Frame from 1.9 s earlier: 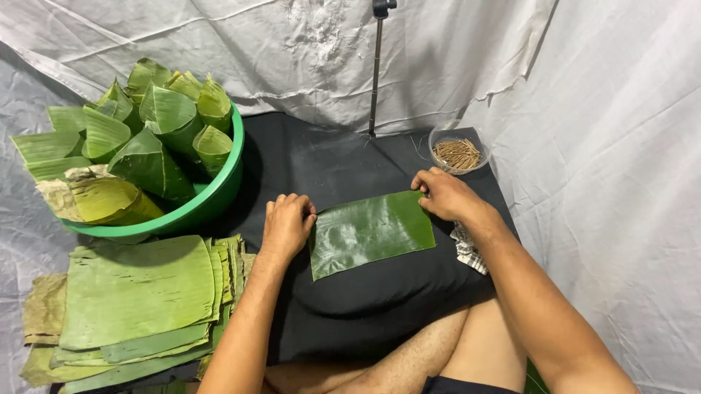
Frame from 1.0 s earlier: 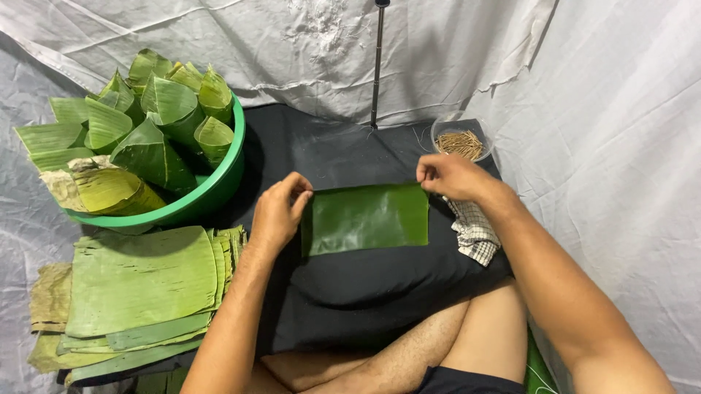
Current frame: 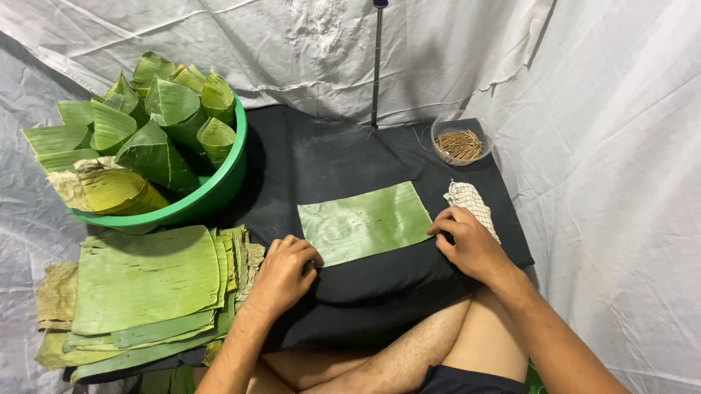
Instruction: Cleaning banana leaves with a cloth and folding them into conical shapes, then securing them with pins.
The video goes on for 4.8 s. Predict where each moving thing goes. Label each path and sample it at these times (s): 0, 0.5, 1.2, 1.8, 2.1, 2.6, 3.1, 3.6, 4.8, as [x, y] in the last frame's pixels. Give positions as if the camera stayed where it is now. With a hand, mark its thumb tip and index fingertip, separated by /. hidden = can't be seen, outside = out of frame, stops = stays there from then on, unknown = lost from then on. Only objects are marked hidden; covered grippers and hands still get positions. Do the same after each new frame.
glossy green banana leaf piece: [366, 224] [377, 222] [380, 228] [367, 255] [364, 255] [364, 259] [366, 250] [359, 244] [375, 238]
left hand: [312, 269]/[313, 271] [367, 196]/[367, 190] [385, 191]/[383, 186] [337, 223]/[333, 218] [345, 237]/[340, 207] [341, 237]/[355, 209] [334, 229]/[344, 213] [336, 226]/[336, 212] [342, 231]/[343, 218]
right hand: [439, 238]/[432, 235] [443, 227]/[439, 218] [446, 212]/[438, 202] [391, 187]/[389, 183] [392, 188]/[389, 183] [379, 198]/[376, 205] [371, 211]/[372, 207] [375, 214]/[374, 209] [383, 228]/[378, 208]

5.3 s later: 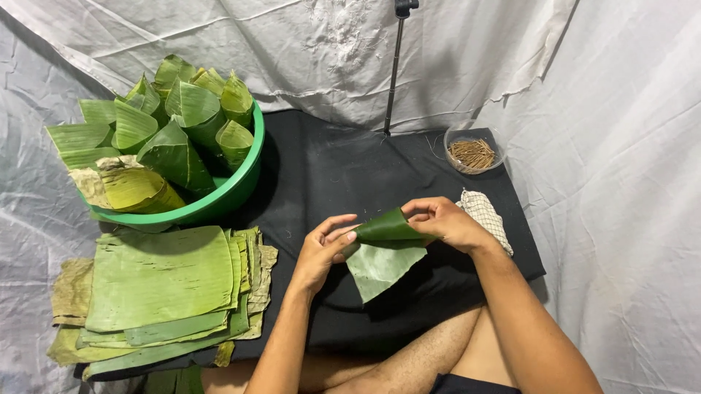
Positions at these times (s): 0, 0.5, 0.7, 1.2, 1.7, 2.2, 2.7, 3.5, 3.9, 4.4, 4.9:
glossy green banana leaf piece: [387, 243] [377, 227] [381, 212] [383, 204] [383, 203] [368, 218] [365, 225] [415, 203] [450, 178] [435, 172] [437, 173]
left hand: [355, 235]/[352, 216] [347, 230]/[347, 216] [354, 229]/[350, 217] [389, 258]/[378, 239] [394, 264]/[393, 242] [362, 223]/[363, 222] [369, 234]/[366, 225] [419, 215]/[411, 200] [452, 192]/[446, 179] [442, 182]/[435, 172] [446, 184]/[439, 176]
right hand: [412, 225]/[402, 218] [415, 208]/[405, 199] [383, 244]/[386, 215] [391, 236]/[393, 219] [394, 231]/[389, 218] [383, 240]/[382, 220] [386, 237]/[381, 216] [448, 219]/[449, 203] [488, 186]/[489, 176] [451, 137]/[450, 141] [454, 145]/[454, 151]

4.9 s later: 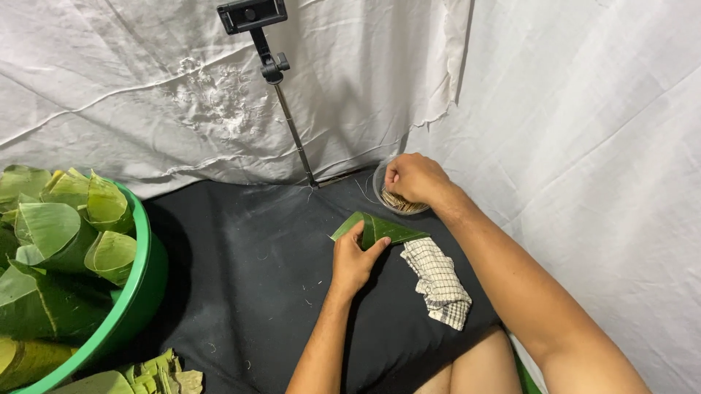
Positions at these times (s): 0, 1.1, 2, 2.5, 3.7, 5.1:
glossy green banana leaf piece: [377, 230] [373, 238] [298, 323] stops
small wooden pin: hidden [394, 190] [316, 324] [307, 334] stops
left hand: [389, 243]/[380, 232] [383, 251]/[375, 240] [311, 329]/[300, 313] [305, 330]/[296, 314] stops
right hand: [394, 187]/[395, 194] [395, 192]/[399, 190] [324, 325]/[322, 328] [313, 333]/[312, 335] stops

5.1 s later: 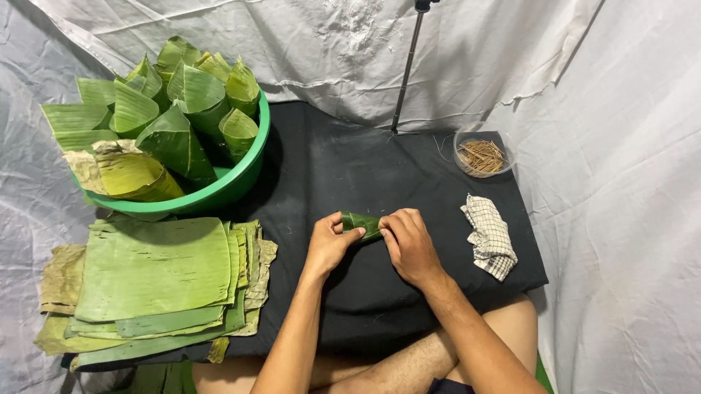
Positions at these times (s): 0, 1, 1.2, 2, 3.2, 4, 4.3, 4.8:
glossy green banana leaf piece: [361, 225] [362, 226] [362, 225] [366, 223] [372, 207] [388, 215] [385, 210] [382, 210]
left hand: [362, 234]/[361, 220] [364, 236]/[362, 221] [358, 231]/[358, 218] [350, 227]/[352, 215] [371, 227]/[366, 210] [366, 228]/[362, 210] [341, 208]/[341, 197] [336, 205]/[338, 200]
right hand: [382, 229]/[379, 228] [378, 230]/[378, 230] [384, 230]/[384, 228] [396, 219]/[399, 203] [386, 227]/[388, 217] [407, 208]/[406, 200] [408, 209]/[406, 200] [412, 206]/[409, 193]

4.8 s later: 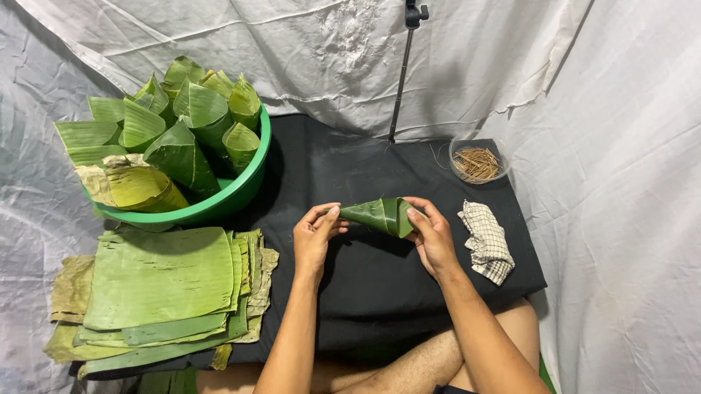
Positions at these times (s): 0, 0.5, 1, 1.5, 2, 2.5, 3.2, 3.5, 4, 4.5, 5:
glossy green banana leaf piece: [380, 216] [379, 214] [378, 209] [385, 207] [384, 206] [391, 202] [370, 214] [351, 209] [354, 221] [354, 221] [362, 207]
left hand: [336, 211]/[338, 206] [342, 214]/[341, 206] [339, 213]/[338, 206] [344, 213]/[340, 205] [341, 215]/[339, 209] [371, 235]/[361, 225] [375, 234]/[366, 218] [365, 226]/[349, 211] [351, 217]/[342, 211] [353, 219]/[343, 212] [348, 215]/[341, 204]
right hand: [409, 211]/[406, 199] [408, 213]/[402, 206] [418, 209]/[403, 204] [407, 213]/[405, 212] [404, 215]/[404, 212] [398, 218]/[400, 210] [384, 231]/[386, 213] [381, 238]/[382, 218] [407, 212]/[400, 205] [405, 209]/[400, 207] [413, 208]/[408, 204]

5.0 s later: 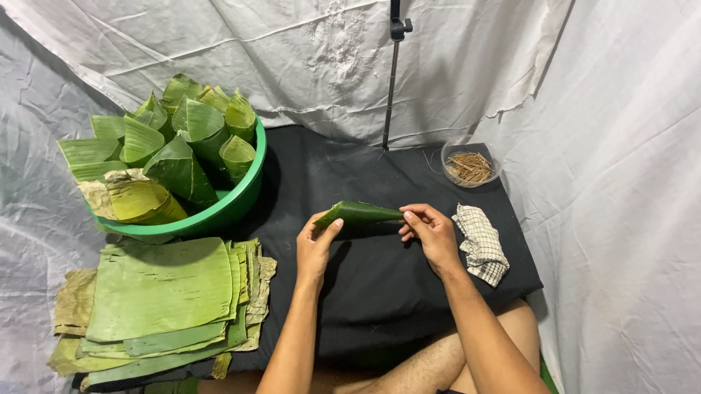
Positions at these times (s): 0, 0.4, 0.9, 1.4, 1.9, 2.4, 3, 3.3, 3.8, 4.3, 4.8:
glossy green banana leaf piece: [357, 213] [365, 212] [366, 212] [359, 215] [358, 218] [359, 219] [355, 227] [354, 228] [349, 213] [347, 206] [365, 214]
left hand: [343, 222]/[337, 212] [337, 217]/[334, 217] [341, 220]/[336, 220] [339, 224]/[327, 211] [336, 227]/[331, 215] [335, 227]/[330, 215] [348, 233]/[339, 219] [349, 234]/[340, 218] [335, 225]/[332, 206] [357, 231]/[337, 199] [365, 235]/[355, 212]
right hand: [406, 213]/[402, 209] [408, 213]/[406, 207] [409, 212]/[406, 206] [410, 213]/[407, 207] [411, 215]/[408, 209] [411, 214]/[408, 209] [408, 218]/[407, 209] [406, 220]/[406, 211] [401, 224]/[400, 216] [381, 244]/[379, 238] [380, 247]/[378, 244]

